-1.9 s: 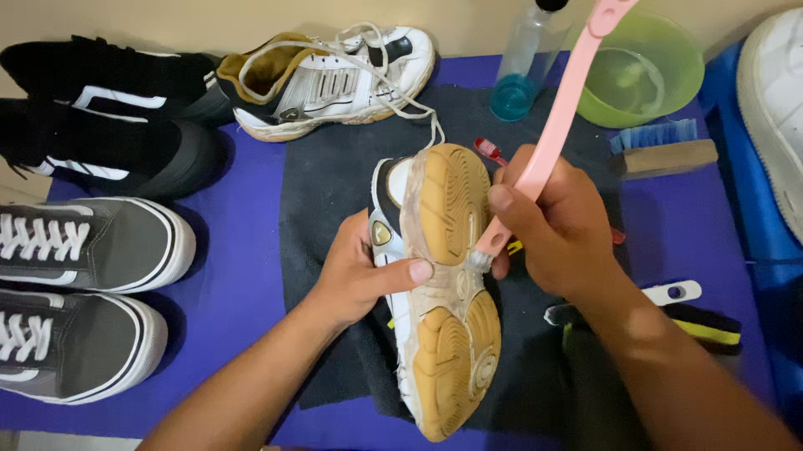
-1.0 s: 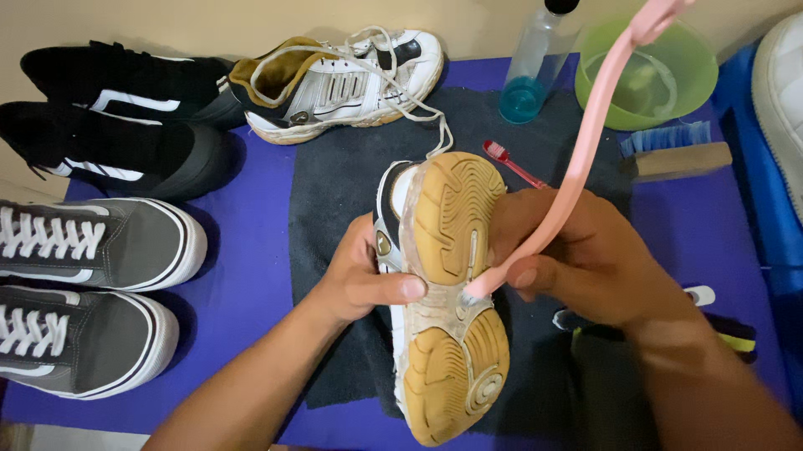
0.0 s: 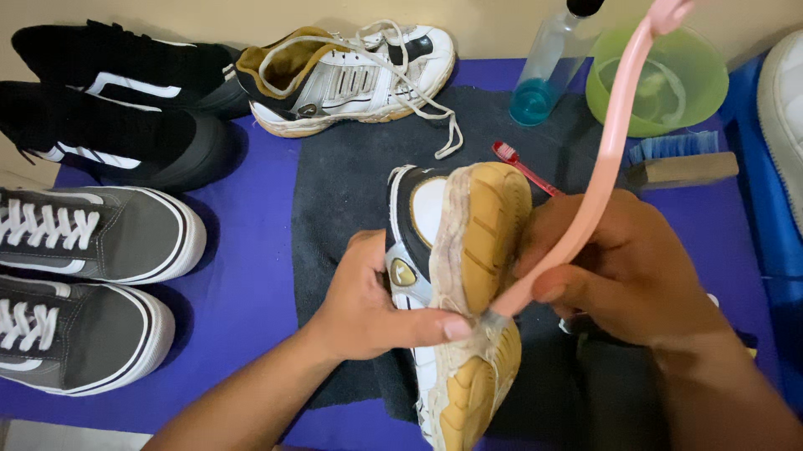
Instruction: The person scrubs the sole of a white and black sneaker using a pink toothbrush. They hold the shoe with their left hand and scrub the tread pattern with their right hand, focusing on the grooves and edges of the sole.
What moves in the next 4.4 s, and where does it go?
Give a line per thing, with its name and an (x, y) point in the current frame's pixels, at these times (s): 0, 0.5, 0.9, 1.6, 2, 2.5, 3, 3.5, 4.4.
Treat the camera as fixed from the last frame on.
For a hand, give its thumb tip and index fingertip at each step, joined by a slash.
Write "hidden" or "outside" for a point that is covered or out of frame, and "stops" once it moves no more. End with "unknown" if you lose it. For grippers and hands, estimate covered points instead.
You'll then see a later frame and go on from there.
white and black sneaker with tan sole: (458, 311) (461, 301) stops
pink long-handled brush: (610, 157) (602, 145) (596, 138) (585, 135) (624, 152) (691, 172) (687, 229) (674, 235) (683, 186)
left hand: (461, 327)/(431, 295) (457, 304)/(458, 272) (455, 293)/(458, 263) (441, 275)/(445, 246) (425, 273)/(457, 248) (428, 274)/(459, 247) (430, 272)/(460, 242) (430, 269)/(456, 251) (425, 269)/(458, 241)
right hand: (538, 282)/(525, 269) (518, 254)/(510, 272) (517, 243)/(516, 246) (549, 231)/(524, 233) (550, 270)/(523, 274) (557, 284)/(543, 276) (553, 262)/(554, 263) (543, 255)/(527, 237) (601, 197)/(573, 187)

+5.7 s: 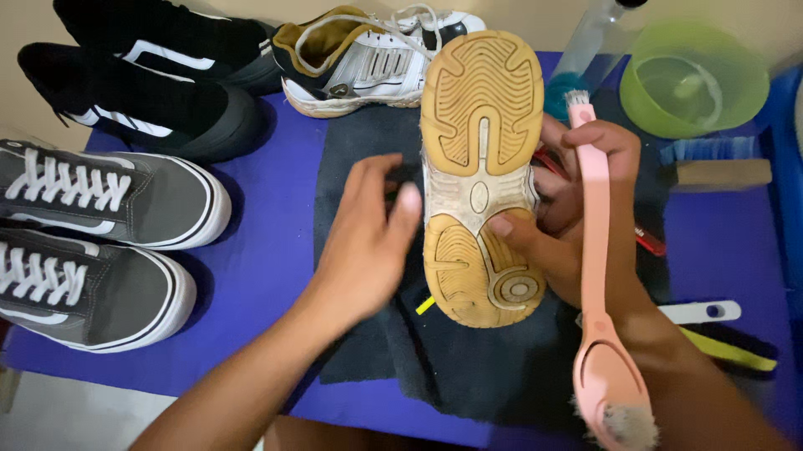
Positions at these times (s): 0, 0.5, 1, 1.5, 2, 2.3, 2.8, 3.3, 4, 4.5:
white and black sneaker with tan sole: (482, 182) (493, 182) (527, 147) (447, 116) (448, 123) (448, 124) (435, 130) (418, 134) stops
pink long-handled brush: (595, 269) (608, 269) (630, 252) (630, 265) (547, 293) (501, 296) (493, 299) (496, 295) (500, 290) (500, 304)
left hand: (412, 192)/(404, 161) (314, 373)/(297, 283) (468, 220)/(491, 157) (413, 173)/(428, 118) (416, 186)/(427, 117) (421, 193)/(428, 122) (443, 214)/(409, 125) (445, 217)/(410, 121) (453, 217)/(415, 124) (460, 229)/(418, 137)
right hand: (498, 225)/(569, 145) (513, 227)/(589, 148) (536, 206)/(649, 127) (558, 210)/(535, 193) (505, 224)/(489, 205) (464, 238)/(469, 212) (476, 227)/(474, 215) (478, 231)/(478, 196) (494, 244)/(475, 191) (483, 229)/(495, 191)

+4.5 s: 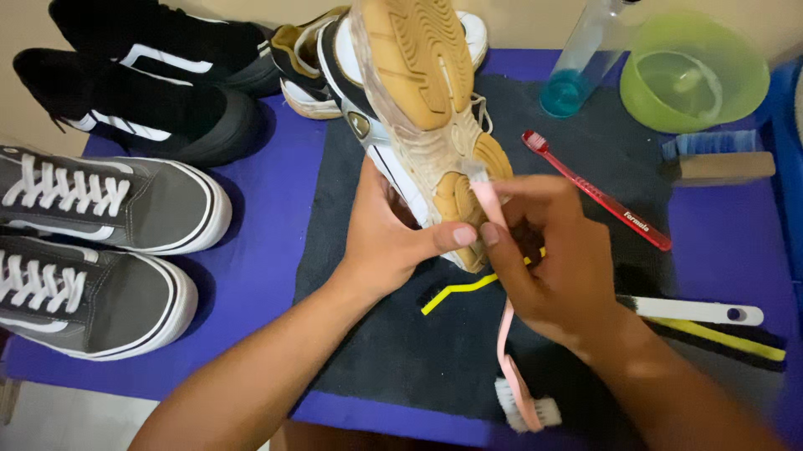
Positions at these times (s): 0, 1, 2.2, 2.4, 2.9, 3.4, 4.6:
white and black sneaker with tan sole: (422, 135) (421, 127) (418, 130) (432, 122) (423, 122) stops
left hand: (468, 228)/(422, 137) (457, 217)/(425, 134) (477, 215)/(448, 153) (467, 198)/(441, 145) stops

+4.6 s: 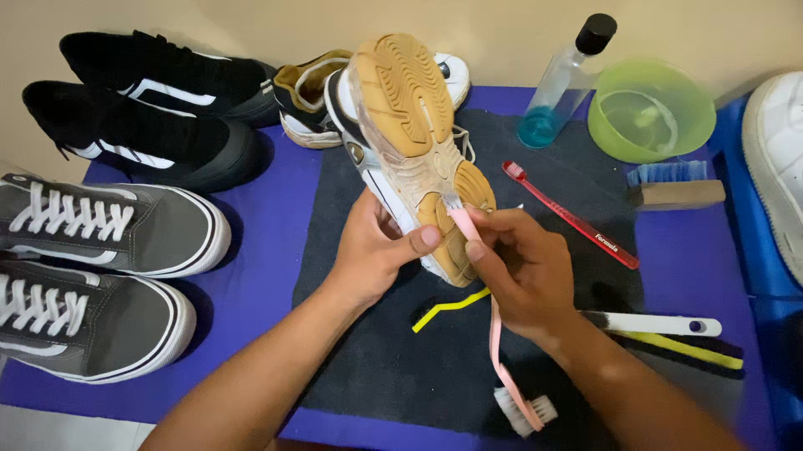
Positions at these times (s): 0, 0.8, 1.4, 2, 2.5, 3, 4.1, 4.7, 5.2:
pink long-handled brush: (496, 316) (506, 316) (530, 322) (504, 330) (493, 329) (492, 329) (500, 326) (487, 324) (482, 324)
left hand: (448, 222)/(428, 177) (441, 218)/(426, 169) (402, 219)/(415, 160) (398, 230)/(425, 175) (420, 228)/(428, 163) (432, 226)/(429, 170) (364, 217)/(409, 166) (389, 210)/(419, 156) (431, 220)/(428, 172)
right hand: (471, 244)/(469, 217) (478, 242)/(480, 209) (501, 237)/(506, 221) (476, 260)/(480, 224) (467, 258)/(462, 226) (466, 254)/(470, 226) (499, 246)/(510, 211) (475, 250)/(481, 220) (469, 248)/(478, 221)

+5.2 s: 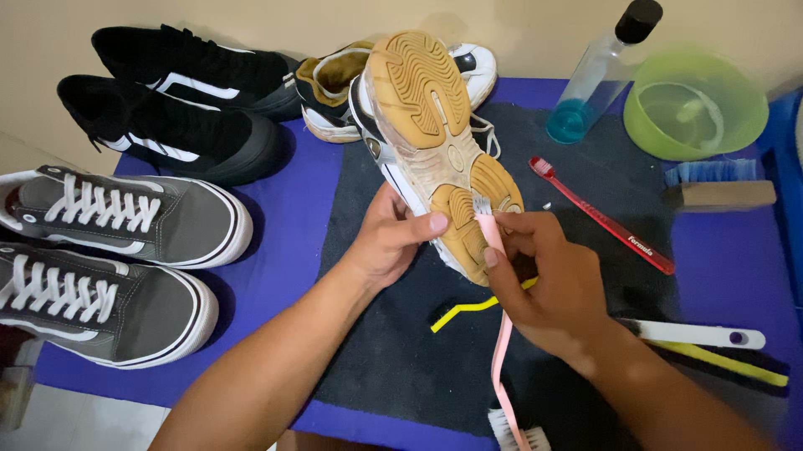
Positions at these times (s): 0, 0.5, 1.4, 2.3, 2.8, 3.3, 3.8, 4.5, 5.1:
white and black sneaker with tan sole: (439, 157) (429, 159) (423, 155) (432, 145) (436, 150) (443, 155) (445, 158) (439, 157) (435, 157)
pink long-handled brush: (506, 326) (507, 326) (513, 320) (514, 326) (525, 323) (552, 295) (560, 289) (525, 332) (524, 333)
left hand: (455, 217)/(453, 167) (461, 219)/(452, 172) (458, 210)/(449, 162) (449, 207)/(443, 157) (440, 194)/(444, 156) (416, 213)/(445, 158) (413, 212)/(442, 163) (430, 210)/(448, 156) (435, 213)/(447, 154)
right hand: (494, 247)/(503, 219) (491, 245)/(503, 218) (497, 238)/(501, 215) (492, 249)/(490, 224) (507, 244)/(510, 212) (546, 209)/(559, 187) (563, 203)/(582, 178) (488, 262)/(489, 227) (488, 262)/(495, 225)

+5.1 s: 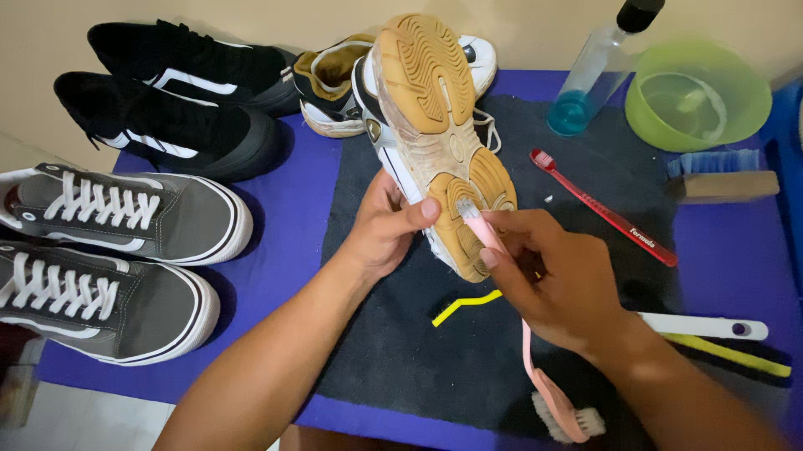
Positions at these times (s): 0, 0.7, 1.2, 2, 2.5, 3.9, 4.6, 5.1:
white and black sneaker with tan sole: (435, 149) (441, 149) (437, 150) (437, 149) (440, 150) (458, 154) (477, 154) (506, 149)
pink long-handled brush: (526, 326) (541, 318) (527, 320) (551, 310) (585, 270) (567, 284) stops
left hand: (436, 206)/(447, 147) (438, 203)/(447, 148) (440, 204)/(446, 142) (433, 196)/(444, 146) (431, 198)/(444, 154) (447, 216)/(465, 162) (452, 229)/(479, 165) (449, 201)/(457, 154)
right hand: (489, 255)/(496, 218) (502, 233)/(512, 214) (490, 249)/(496, 217) (531, 220)/(525, 198) (593, 162)/(558, 174) (562, 193)/(557, 175) (529, 208)/(537, 174) (541, 211)/(555, 182)

